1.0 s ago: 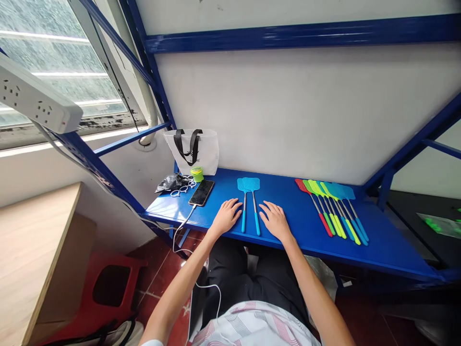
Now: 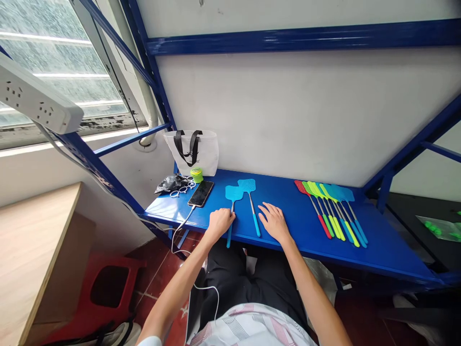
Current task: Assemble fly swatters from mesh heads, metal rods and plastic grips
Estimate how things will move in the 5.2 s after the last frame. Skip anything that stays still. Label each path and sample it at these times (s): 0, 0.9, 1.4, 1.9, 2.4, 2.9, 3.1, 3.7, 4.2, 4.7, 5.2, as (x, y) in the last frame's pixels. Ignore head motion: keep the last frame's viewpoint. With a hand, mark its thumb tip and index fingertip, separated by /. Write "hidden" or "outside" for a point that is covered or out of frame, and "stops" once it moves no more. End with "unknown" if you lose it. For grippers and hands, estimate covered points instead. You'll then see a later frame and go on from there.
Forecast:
blue fly swatter: (232, 211) (246, 197) (272, 188) (271, 195) (272, 196) (272, 197) (272, 197) (271, 197) (269, 195) (243, 209) (230, 211)
left hand: (232, 212)/(228, 219) (252, 210)/(253, 216) (202, 192)/(202, 188) (197, 199)/(192, 195) (194, 199)/(193, 195) (194, 199)/(192, 195) (194, 199)/(192, 195) (192, 198)/(194, 195) (204, 188)/(203, 182) (246, 204)/(252, 211) (224, 191)/(226, 198)
right hand: (261, 213)/(257, 207) (249, 215)/(244, 218) (274, 202)/(270, 204) (275, 204)/(271, 208) (276, 205)/(271, 208) (276, 204)/(271, 209) (276, 205)/(271, 209) (275, 205)/(271, 208) (273, 203)/(269, 208) (244, 220)/(245, 228) (235, 229)/(245, 243)

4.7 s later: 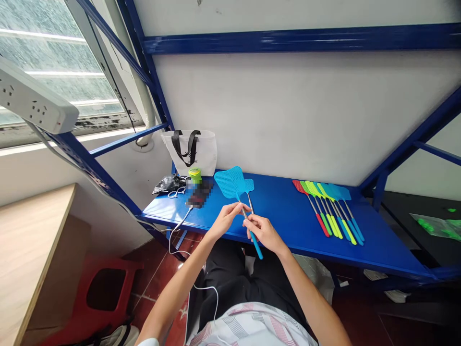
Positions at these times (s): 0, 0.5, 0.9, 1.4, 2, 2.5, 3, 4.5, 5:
blue fly swatter: (243, 209) (229, 211) (204, 206) (234, 196) (246, 215) (245, 210) (250, 207) (247, 230) (253, 226)
left hand: (245, 204)/(251, 210) (223, 191)/(226, 198) (145, 182)/(162, 181) (185, 180)/(194, 186) (258, 214)/(266, 218) (256, 213)/(262, 211) (251, 208)/(255, 206) (247, 231)/(249, 227) (248, 225)/(249, 225)
right hand: (243, 220)/(244, 228) (235, 229)/(245, 242) (258, 232)/(268, 245) (299, 212)/(298, 212) (258, 218)/(255, 225) (256, 217)/(251, 214) (268, 215)/(267, 215) (290, 234)/(291, 232) (282, 236)/(279, 233)

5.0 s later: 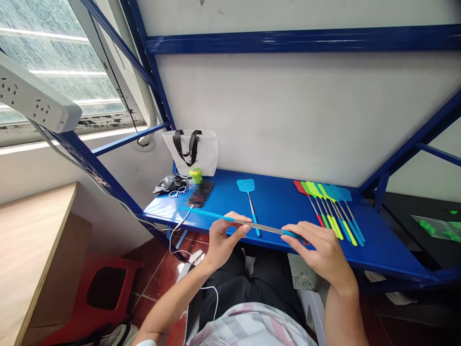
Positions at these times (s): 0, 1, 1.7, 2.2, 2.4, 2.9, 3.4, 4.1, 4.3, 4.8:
blue fly swatter: (254, 226) (213, 206) (237, 195) (240, 200) (237, 202) (241, 205) (243, 209) (241, 210) (240, 209) (236, 207)
left hand: (248, 225)/(249, 225) (176, 179)/(180, 185) (184, 178)/(192, 184) (224, 191)/(232, 196) (235, 198)/(244, 203) (241, 200)/(247, 203) (244, 203)/(249, 210) (242, 200)/(245, 205) (241, 200)/(242, 207) (238, 197)/(238, 203)
right hand: (283, 236)/(280, 233) (263, 234)/(268, 245) (309, 210)/(310, 212) (278, 210)/(277, 215) (262, 213)/(261, 217) (248, 217)/(246, 214) (251, 218)/(253, 231) (246, 222)/(250, 234) stops

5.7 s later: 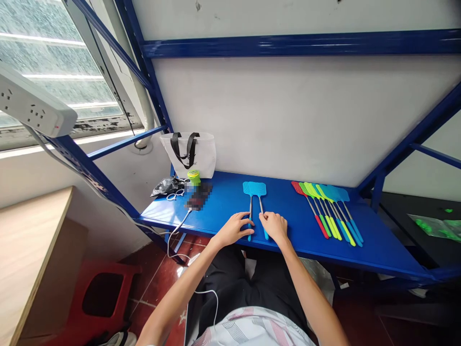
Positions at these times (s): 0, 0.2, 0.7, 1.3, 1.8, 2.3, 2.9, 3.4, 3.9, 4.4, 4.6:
blue fly swatter: (261, 208) (262, 208) (260, 208) (260, 208) (260, 208) (260, 208) (260, 208) (260, 208) (260, 208) (260, 208) (235, 208)
blue fly swatter: (251, 208) (250, 208) (250, 208) (250, 208) (250, 208) (250, 208) (250, 208) (250, 208) (250, 208) (249, 208) (234, 208)
left hand: (255, 231)/(255, 226) (255, 232)/(254, 225) (240, 215)/(241, 210) (235, 211)/(236, 205) stops
right hand: (262, 212)/(263, 223) (261, 213)/(263, 222) (266, 210)/(268, 218) (271, 213)/(267, 209) (271, 214)/(267, 209) (271, 215)/(268, 209) (271, 215)/(267, 209) (271, 215)/(268, 209) (271, 215)/(268, 208) (246, 206)/(258, 198) (234, 216)/(230, 201)

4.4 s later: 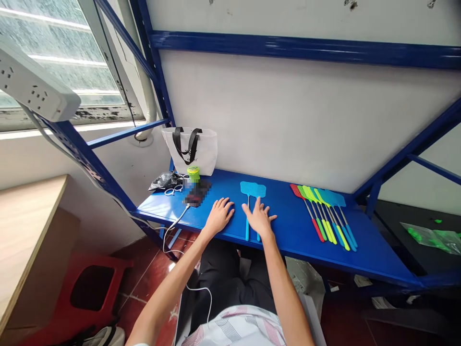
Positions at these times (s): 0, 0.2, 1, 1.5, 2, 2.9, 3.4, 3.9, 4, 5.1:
blue fly swatter: (259, 208) (234, 207) (324, 196) (348, 215) (349, 216) (345, 212) hidden hidden hidden hidden
blue fly swatter: (248, 208) (233, 207) (324, 196) (346, 215) (346, 215) (342, 213) hidden hidden hidden hidden
right hand: (244, 205)/(257, 198) (232, 214)/(229, 200) (325, 207)/(321, 198) (348, 217)/(345, 213) (348, 217)/(347, 213) (339, 209)/(342, 210) (313, 205)/(329, 202) (308, 205)/(323, 202) (310, 205)/(322, 202) (307, 210)/(311, 205)

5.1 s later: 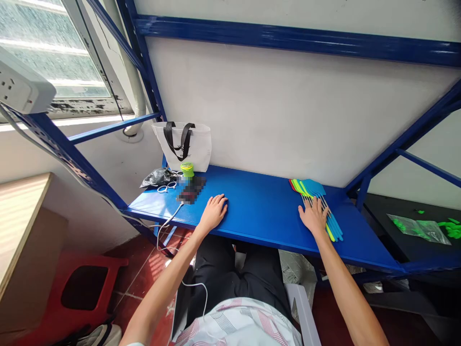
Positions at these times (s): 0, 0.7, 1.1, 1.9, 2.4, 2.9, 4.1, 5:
red and green fly swatter pair: (304, 200) (302, 199) (266, 202) (270, 196) (256, 183) (261, 187) (271, 199) (256, 212)
red plastic grip: hidden hidden hidden hidden (243, 209) (250, 212) hidden (291, 209)
green plastic grip: hidden hidden hidden hidden hidden hidden (258, 196) (280, 203)
left hand: (226, 205)/(229, 200) (226, 205)/(229, 200) (226, 205)/(228, 200) (226, 205)/(229, 201) (250, 214)/(250, 213) (258, 214)/(249, 222) (261, 193)/(254, 192) (243, 185)/(237, 193)
right hand: (300, 205)/(305, 200) (301, 204)/(300, 197) (272, 209)/(264, 201) (274, 201)/(271, 197) (252, 187)/(254, 184) (262, 175)/(260, 186) (265, 192)/(267, 197) (255, 211)/(260, 221)

